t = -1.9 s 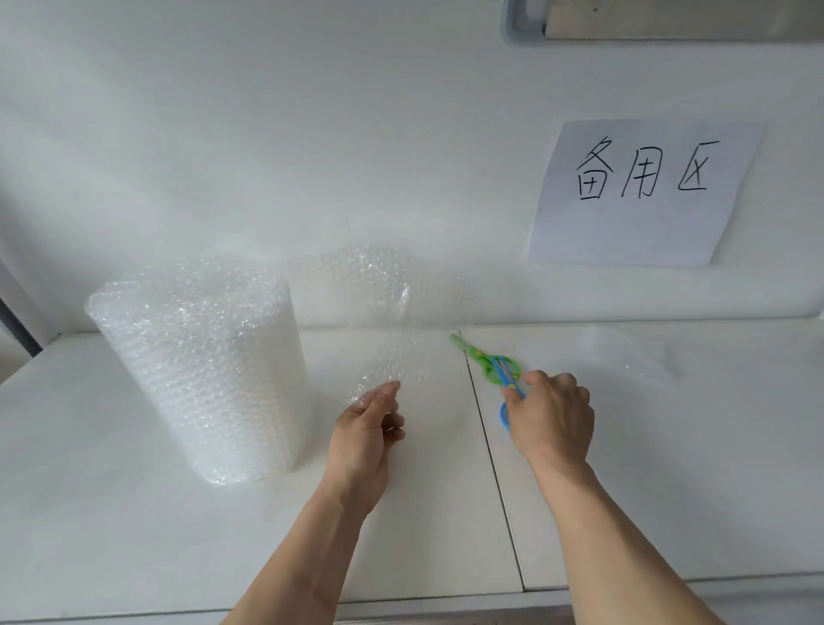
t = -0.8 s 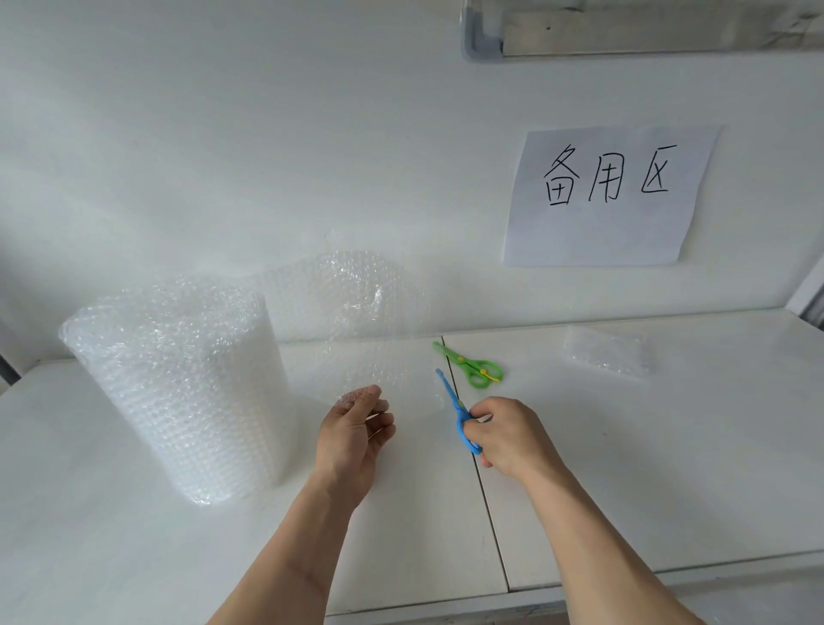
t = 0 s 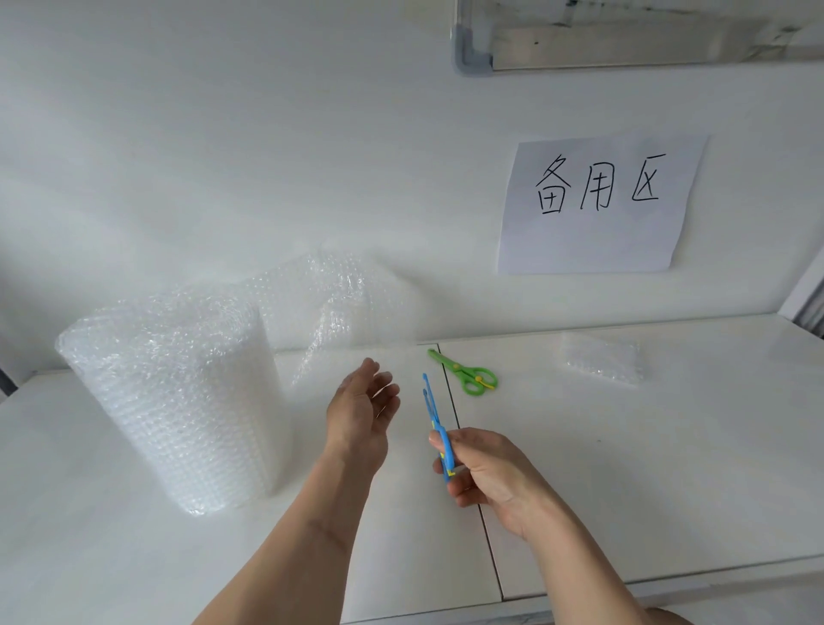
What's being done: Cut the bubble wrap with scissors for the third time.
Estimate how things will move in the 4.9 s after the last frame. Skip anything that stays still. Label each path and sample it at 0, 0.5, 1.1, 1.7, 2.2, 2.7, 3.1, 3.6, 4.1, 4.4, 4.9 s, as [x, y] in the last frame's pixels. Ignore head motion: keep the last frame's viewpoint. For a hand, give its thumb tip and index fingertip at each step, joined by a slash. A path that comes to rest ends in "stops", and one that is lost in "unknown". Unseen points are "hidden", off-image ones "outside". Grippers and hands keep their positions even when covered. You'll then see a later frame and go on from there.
blue scissors: [439, 430] [400, 433] [399, 427] [399, 426] [398, 429] [400, 423] [398, 424] [398, 419] [397, 415] [397, 411] [396, 404]
left hand: [376, 362]/[381, 368] [381, 382]/[387, 387] [384, 389]/[390, 394] [386, 384]/[390, 404] [383, 384]/[383, 408] [388, 391]/[386, 409] [390, 392]/[388, 416] [388, 394]/[388, 410] [387, 394]/[387, 414] [389, 394]/[393, 412] [384, 397]/[396, 411]
right hand: [427, 434]/[431, 449] [390, 439]/[386, 454] [388, 435]/[386, 446] [389, 433]/[385, 442] [387, 439]/[385, 448] [388, 433]/[384, 443] [386, 436]/[385, 444] [388, 434]/[384, 440] [386, 428]/[385, 437] [386, 421]/[383, 433] [385, 415]/[388, 437]

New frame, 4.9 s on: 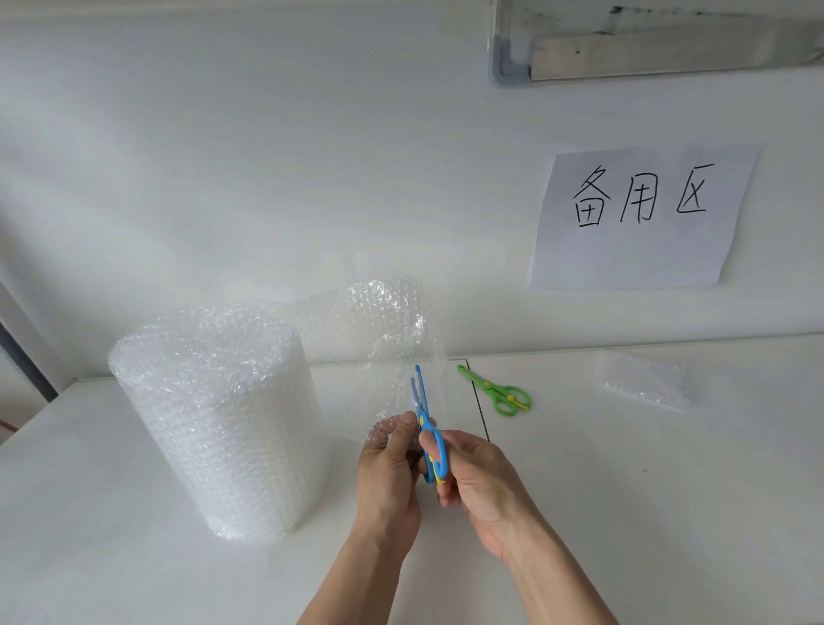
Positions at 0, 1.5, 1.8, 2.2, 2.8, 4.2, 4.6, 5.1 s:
blue scissors: [429, 427] [429, 430] [430, 427] [422, 427] [423, 425] [411, 415] [417, 415] [426, 406]
left hand: [415, 417]/[427, 433] [407, 413]/[408, 431] [408, 416]/[409, 437] [405, 418]/[405, 444] [406, 420]/[416, 440] [407, 427]/[412, 445] [404, 425]/[416, 438] [403, 422]/[417, 435]
right hand: [418, 439]/[420, 461] [415, 446]/[415, 456] [417, 437]/[415, 454] [407, 442]/[402, 446] [409, 444]/[410, 444] [399, 433]/[395, 431] [411, 432]/[405, 432] [420, 413]/[414, 430]

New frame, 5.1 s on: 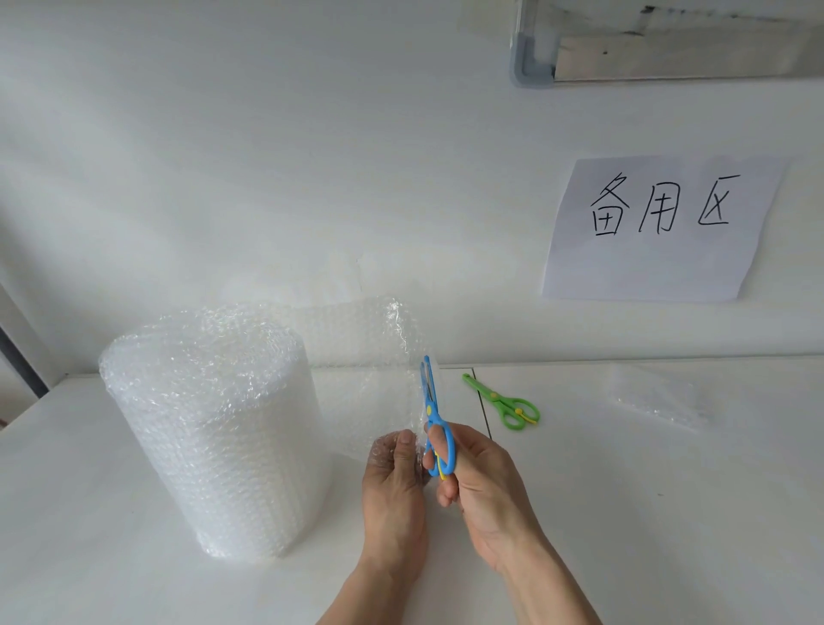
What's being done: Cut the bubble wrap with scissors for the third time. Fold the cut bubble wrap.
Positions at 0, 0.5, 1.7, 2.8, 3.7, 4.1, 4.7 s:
blue scissors: [434, 420] [437, 402] [454, 361] [453, 340] [478, 360] [527, 435] [531, 431]
small sheet of bubble wrap: hidden hidden hidden hidden [443, 419] [454, 415] [465, 424]
right hand: [427, 428]/[420, 446] [435, 407]/[427, 424] [447, 367]/[440, 375] [444, 341]/[437, 352] [459, 377]/[469, 386] [527, 462]/[541, 464] [537, 445]/[546, 455]

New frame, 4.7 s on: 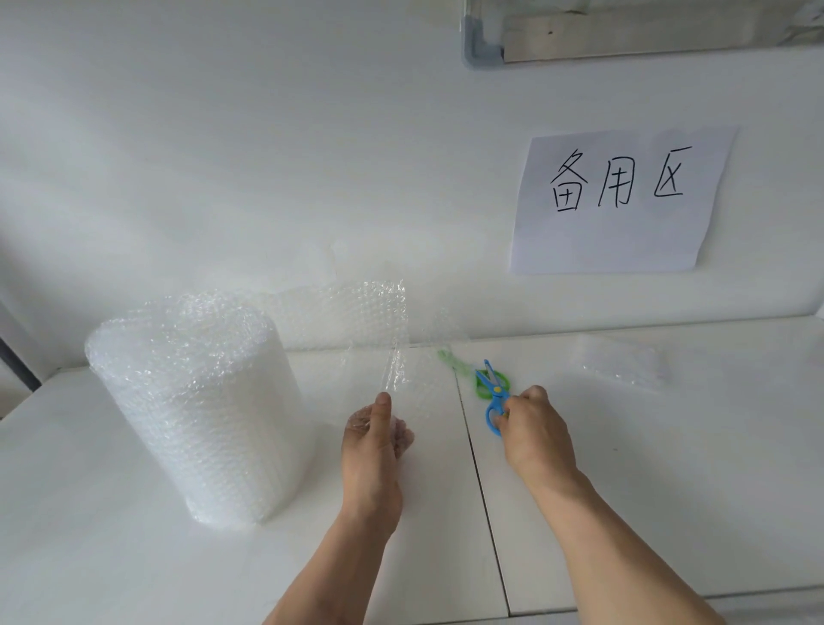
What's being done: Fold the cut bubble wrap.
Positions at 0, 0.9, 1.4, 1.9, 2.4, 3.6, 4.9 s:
small sheet of bubble wrap: [431, 393] [410, 455] [419, 509] [420, 534] [428, 526] [423, 522] [410, 533]
left hand: [387, 396]/[387, 423] [366, 392]/[377, 393] [399, 550]/[405, 455] [396, 537]/[398, 520] [395, 603]/[394, 526] [380, 497]/[366, 477] [384, 515]/[383, 497]
right hand: [504, 411]/[513, 420] [427, 476]/[431, 444] [434, 486]/[437, 475] [453, 508]/[446, 516] [472, 517]/[471, 537] [449, 511]/[470, 478] [416, 505]/[432, 453]

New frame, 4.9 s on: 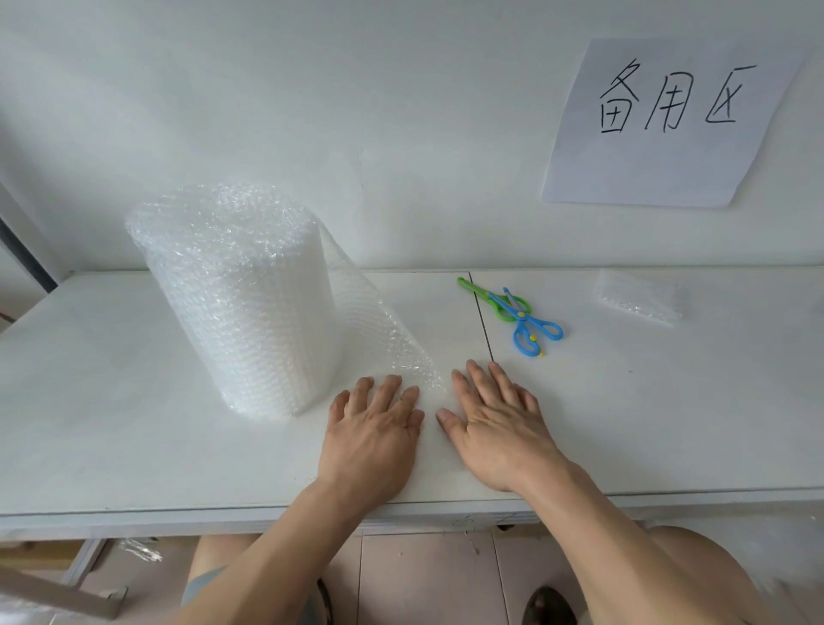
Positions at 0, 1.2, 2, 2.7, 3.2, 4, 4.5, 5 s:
small sheet of bubble wrap: [435, 432] [493, 409] [656, 274] [634, 287] [633, 289] [632, 290] [606, 285] [610, 288]
left hand: [412, 414]/[408, 402] [447, 417]/[442, 402] [608, 269]/[591, 274] [617, 288]/[605, 271] [611, 295]/[608, 283] [617, 305]/[600, 269] [606, 306]/[584, 280] [607, 300]/[601, 285]
right hand: [444, 406]/[457, 365] [513, 417]/[531, 409] [683, 277]/[706, 270] [659, 287]/[698, 282] [638, 310]/[655, 297] [640, 307]/[679, 280] [624, 307]/[630, 267] [623, 306]/[618, 293]

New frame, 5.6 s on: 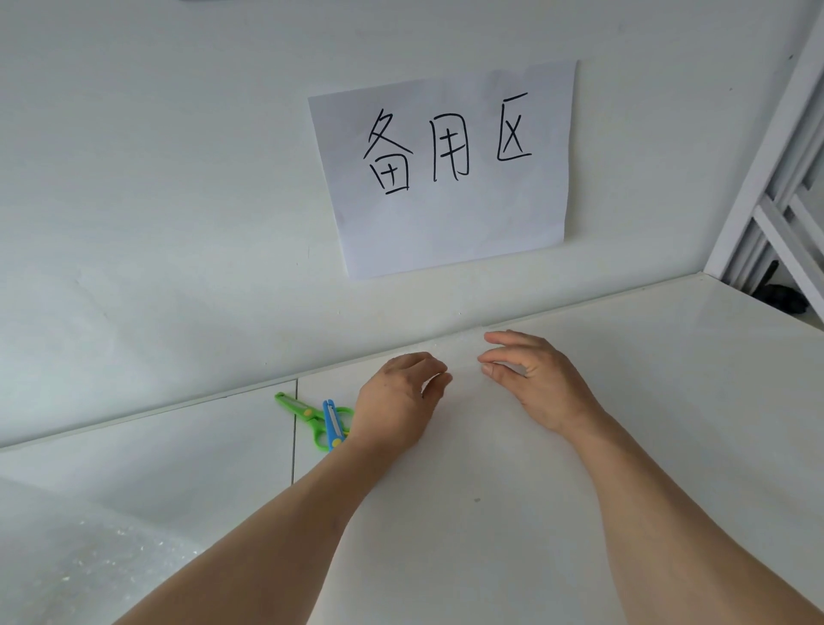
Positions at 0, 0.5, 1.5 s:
left hand: [446, 372]/[444, 370] [430, 349]/[426, 351] [418, 372]/[410, 377]
right hand: [485, 365]/[477, 361] [482, 338]/[479, 333] [476, 364]/[482, 340]

